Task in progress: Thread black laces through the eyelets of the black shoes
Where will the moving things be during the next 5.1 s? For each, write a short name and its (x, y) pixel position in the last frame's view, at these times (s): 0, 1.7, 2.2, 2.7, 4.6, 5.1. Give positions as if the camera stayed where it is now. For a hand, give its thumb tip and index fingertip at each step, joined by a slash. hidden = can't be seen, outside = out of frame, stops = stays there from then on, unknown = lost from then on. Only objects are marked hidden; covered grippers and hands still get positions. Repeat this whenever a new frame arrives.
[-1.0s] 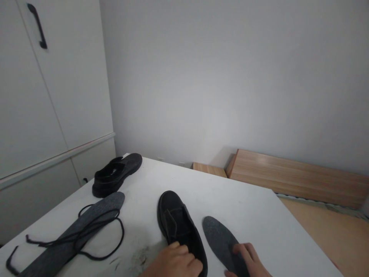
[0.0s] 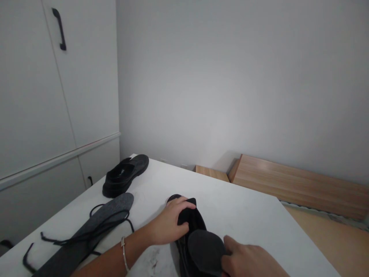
black leather shoe: (189, 229) (194, 225) (194, 230) (195, 237) stops
black shoelace: (101, 229) (101, 229) (103, 235) (159, 249) (218, 220) (239, 221)
left hand: (183, 226)/(196, 209) (177, 255)/(192, 221) (60, 245)/(73, 241) (160, 239)/(159, 243) (209, 222)/(213, 271) (159, 161)/(159, 159)
right hand: (230, 263)/(224, 276) (193, 248)/(178, 236) unknown

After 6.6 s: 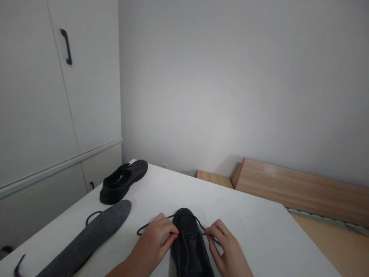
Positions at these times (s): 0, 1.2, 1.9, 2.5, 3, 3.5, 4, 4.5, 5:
black leather shoe: (189, 246) (191, 246) (193, 259) (193, 259) (193, 259) (195, 268) (196, 262) stops
black shoelace: (173, 216) (160, 221) (204, 225) (199, 220) (203, 222) (230, 240) (210, 215) (231, 207) (238, 200)
left hand: (173, 233)/(177, 239) (169, 246)/(186, 239) (192, 237)/(197, 242) (187, 214)/(189, 213) (194, 202)/(194, 201) (210, 224)/(206, 240) (223, 270)/(213, 253) (216, 275)/(212, 227) (273, 198)/(265, 214)
right hand: (210, 236)/(203, 239) (209, 252)/(197, 234) (199, 237)/(195, 240) (205, 238)/(202, 238) (220, 236)/(217, 240) (285, 206)/(304, 209) (240, 147)/(243, 142) (288, 128)/(309, 119) (280, 173)/(302, 169)

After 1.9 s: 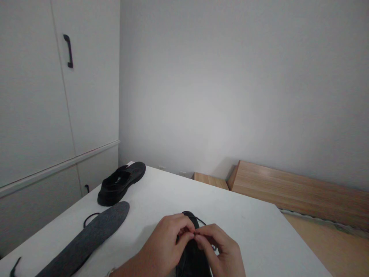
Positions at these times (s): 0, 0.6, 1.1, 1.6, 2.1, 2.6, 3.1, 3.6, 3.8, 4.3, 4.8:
black leather shoe: (192, 252) (192, 252) (192, 252) (192, 263) (193, 259) stops
black shoelace: (201, 223) (196, 218) (200, 219) (222, 223) (206, 201) (223, 196) (229, 192) (211, 238) (197, 236) stops
left hand: (190, 234)/(195, 239) (184, 214)/(187, 212) (191, 202)/(191, 201) (206, 221)/(203, 237) (218, 264)/(210, 250) (212, 268)/(208, 225) (257, 190)/(251, 205) (139, 160)/(147, 165) (125, 176)/(129, 180) (157, 215)/(169, 212) (178, 239)/(178, 243)
right hand: (196, 234)/(192, 237) (202, 234)/(199, 234) (215, 230)/(212, 234) (264, 194)/(275, 194) (229, 148)/(231, 144) (265, 134)/(276, 128) (259, 168)/(272, 164) (326, 226)/(332, 238) (326, 263)/(323, 261) (234, 254)/(227, 247) (212, 251)/(205, 252)

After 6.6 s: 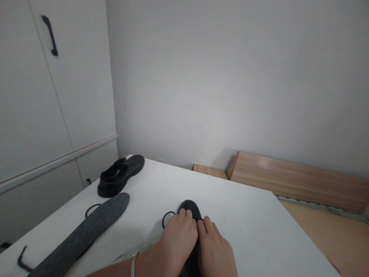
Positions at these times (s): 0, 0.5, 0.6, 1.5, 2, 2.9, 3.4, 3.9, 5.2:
black leather shoe: (194, 245) (189, 242) (189, 242) (189, 242) (189, 242) (189, 242) (189, 242) (188, 240) (183, 241)
black shoelace: (170, 215) (206, 223) (208, 223) (198, 216) (188, 227) (189, 227) (189, 227) (191, 225) (194, 229)
left hand: (186, 225)/(190, 228) (198, 208)/(202, 214) (199, 188)/(202, 194) (206, 191)/(211, 193) (139, 195)/(138, 197) (171, 232)/(177, 239) (176, 229)/(176, 237) (181, 241)/(188, 236) (181, 190)/(185, 201)
right hand: (208, 237)/(194, 224) (213, 213)/(207, 216) (229, 205)/(224, 206) (220, 192)/(220, 190) unknown

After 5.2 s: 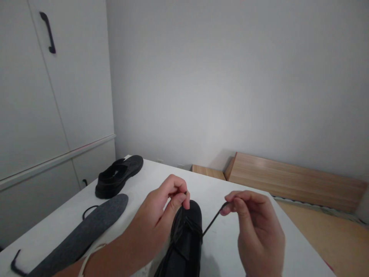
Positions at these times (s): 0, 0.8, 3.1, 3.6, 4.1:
black shoelace: (196, 231) (194, 220) (186, 232) (193, 234) (185, 234)
left hand: (182, 192)/(187, 203) (207, 207)/(202, 214) (170, 256)/(183, 250) (183, 229)/(186, 241) (204, 236)/(196, 236)
right hand: (235, 199)/(231, 200) (201, 204)/(199, 210) unknown

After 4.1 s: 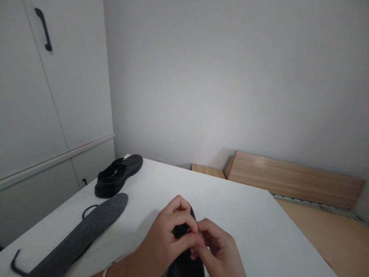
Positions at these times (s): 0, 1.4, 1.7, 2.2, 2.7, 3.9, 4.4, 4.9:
black shoelace: (184, 232) (190, 234) (193, 239) (195, 238) (193, 243) (187, 234) stops
left hand: (203, 235)/(196, 235) (183, 236)/(179, 241) (186, 236)/(185, 236) (193, 241)/(194, 244) (185, 248)/(190, 247) (179, 250)/(180, 261) (130, 194)/(130, 185) (114, 182)/(115, 182)
right hand: (190, 236)/(188, 239) (204, 238)/(204, 244) (208, 243)/(208, 251) (196, 245)/(194, 241) (202, 255)/(195, 256) (203, 240)/(198, 242) unknown

